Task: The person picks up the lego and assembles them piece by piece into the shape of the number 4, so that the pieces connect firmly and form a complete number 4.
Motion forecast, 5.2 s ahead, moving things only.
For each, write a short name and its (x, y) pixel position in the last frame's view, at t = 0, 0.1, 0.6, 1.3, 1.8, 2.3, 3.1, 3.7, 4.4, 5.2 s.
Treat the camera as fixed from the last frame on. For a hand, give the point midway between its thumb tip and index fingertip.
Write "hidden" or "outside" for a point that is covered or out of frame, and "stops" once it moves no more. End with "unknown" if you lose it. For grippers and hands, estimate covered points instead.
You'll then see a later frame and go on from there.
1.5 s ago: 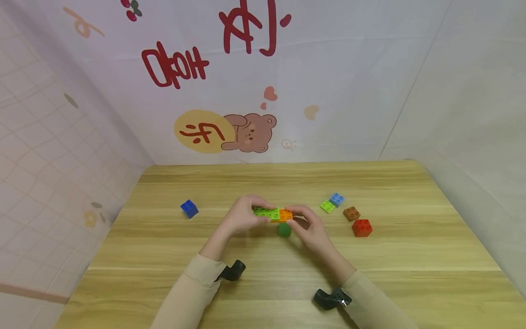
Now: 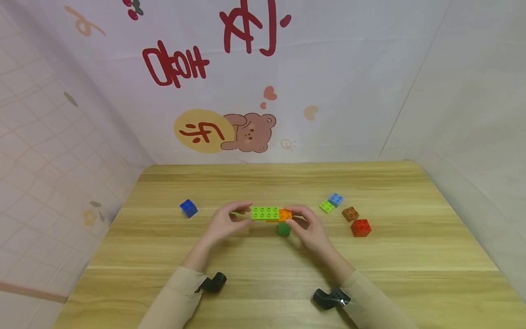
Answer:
small lime green square plate: (238, 215) (234, 214) (233, 213) (233, 214) (233, 215) (232, 215) (245, 217) (253, 219) hidden hidden
left hand: (252, 213) (247, 212) (236, 210) (235, 214) (234, 215) (233, 218) (248, 220) (256, 220) (261, 217) (262, 213)

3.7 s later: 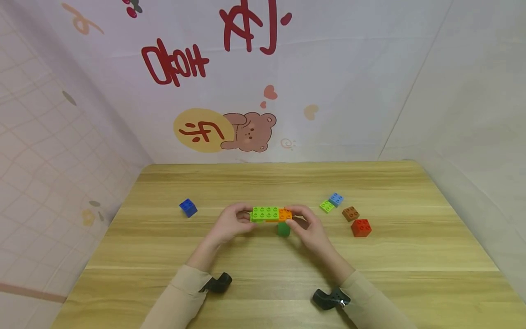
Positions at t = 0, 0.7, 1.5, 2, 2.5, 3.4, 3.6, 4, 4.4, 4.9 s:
left hand: (256, 220) (260, 217) (262, 213) stops
right hand: (287, 216) (287, 216) (287, 215) (287, 215) (287, 216) (287, 215) (287, 216) (287, 215) (287, 215) (298, 212)

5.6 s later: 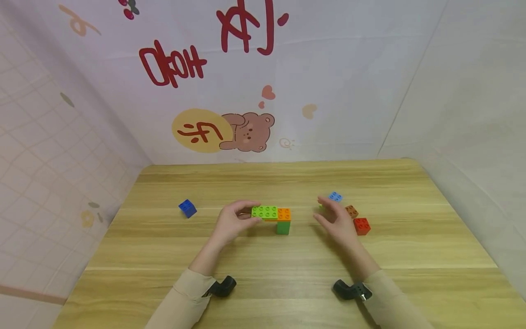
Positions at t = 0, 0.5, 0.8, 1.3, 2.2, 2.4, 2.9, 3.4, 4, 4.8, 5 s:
small lime green square plate: (321, 206) (326, 205) (326, 205) (323, 207) (322, 211) (321, 211) (309, 209) (295, 211) (286, 213) stops
right hand: (318, 207) (325, 205) (326, 204) (323, 207) (323, 210) (322, 212) (309, 209) (295, 212) (285, 215) unknown

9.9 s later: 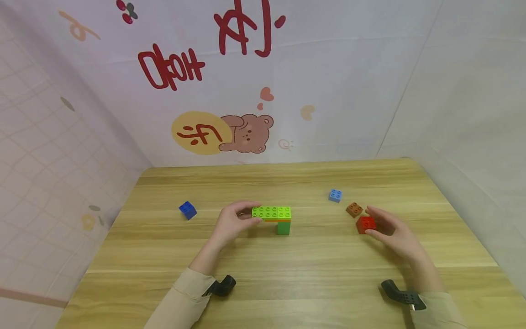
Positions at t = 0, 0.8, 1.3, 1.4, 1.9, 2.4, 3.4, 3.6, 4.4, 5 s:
red square brick: (366, 225) (366, 224) (366, 225) (366, 226) (355, 226) (330, 220) (293, 208) (291, 208) (285, 207) (286, 207)
right hand: (369, 221) (370, 223) (370, 225) (370, 225) (358, 225) (332, 221) (294, 210) (291, 209) (285, 208) (286, 208)

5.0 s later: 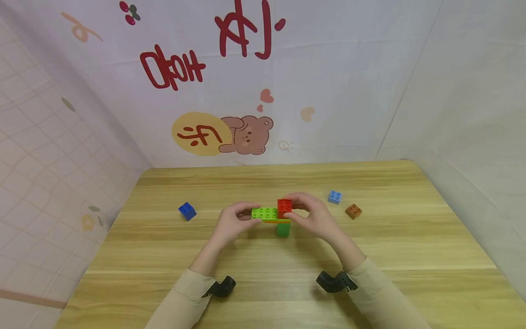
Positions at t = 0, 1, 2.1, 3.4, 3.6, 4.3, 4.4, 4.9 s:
left hand: (261, 214) (261, 214) (254, 212) (190, 199) (184, 200) (183, 207) stops

